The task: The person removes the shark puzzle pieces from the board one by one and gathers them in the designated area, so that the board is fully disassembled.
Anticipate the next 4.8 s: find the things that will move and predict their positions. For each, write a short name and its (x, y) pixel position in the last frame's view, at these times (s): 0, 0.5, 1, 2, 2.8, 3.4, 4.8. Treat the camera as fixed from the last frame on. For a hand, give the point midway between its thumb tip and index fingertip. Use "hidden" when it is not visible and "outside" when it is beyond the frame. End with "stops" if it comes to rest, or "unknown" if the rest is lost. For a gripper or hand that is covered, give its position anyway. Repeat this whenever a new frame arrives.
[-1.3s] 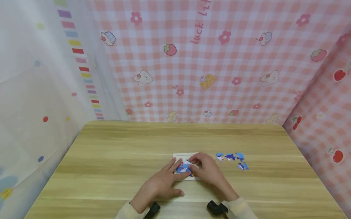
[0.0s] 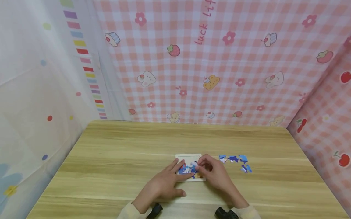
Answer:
white and blue shark puzzle piece: (194, 167) (206, 166) (223, 165) (236, 169) (236, 169) hidden (236, 169)
right hand: (195, 163) (207, 161) (223, 159) (234, 164) (231, 160) (206, 160) (183, 163)

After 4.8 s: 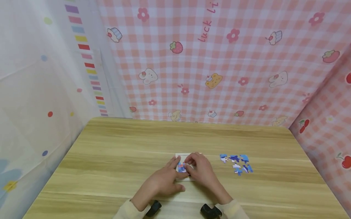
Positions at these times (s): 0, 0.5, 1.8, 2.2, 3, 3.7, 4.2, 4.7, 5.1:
blue and red puzzle piece: (182, 167) (182, 167) (215, 163) (222, 165) (226, 168) (226, 168) hidden hidden hidden
right hand: (184, 162) (184, 161) (216, 160) (221, 162) (227, 163) (222, 161) (209, 164) (201, 169) (200, 170)

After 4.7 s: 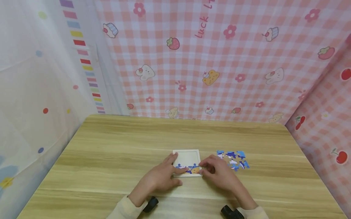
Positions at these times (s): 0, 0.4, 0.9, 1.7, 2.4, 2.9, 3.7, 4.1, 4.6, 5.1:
orange and blue corner puzzle piece: (196, 170) (195, 170) (196, 169) (200, 167) (216, 163) (238, 167) (248, 173) (248, 177) stops
right hand: (198, 166) (197, 167) (197, 167) (200, 164) (216, 159) (237, 161) (246, 168) (246, 171) (246, 172) (227, 167)

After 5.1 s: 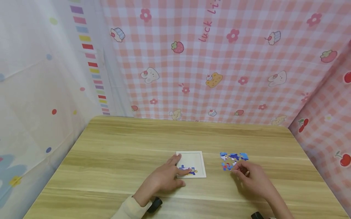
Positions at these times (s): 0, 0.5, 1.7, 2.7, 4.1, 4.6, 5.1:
right hand: (230, 169) (210, 168) (192, 169) stops

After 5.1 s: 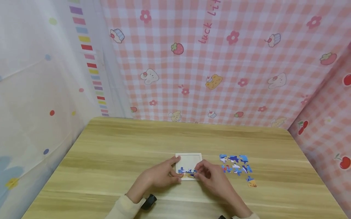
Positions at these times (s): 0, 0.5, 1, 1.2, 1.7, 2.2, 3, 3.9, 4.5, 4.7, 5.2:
dark blue and yellow edge puzzle piece: (191, 173) (205, 172) (223, 172) (231, 174) (239, 179) (240, 181) hidden (241, 182) stops
left hand: (180, 177) (180, 177) (180, 176) (181, 176) (180, 176) (181, 176) (181, 169) (178, 166) (179, 166) unknown
right hand: (194, 170) (207, 170) (224, 170) (231, 171) (238, 174) (239, 176) (225, 173) (192, 166) (183, 170) (183, 170) (187, 169)

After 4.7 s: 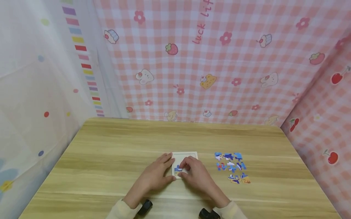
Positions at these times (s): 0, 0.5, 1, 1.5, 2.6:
blue and sandy corner puzzle piece: (178, 170) (182, 170) (197, 167) (211, 169) (222, 176)
right hand: (179, 169) (183, 168) (196, 165) (211, 166) (221, 172)

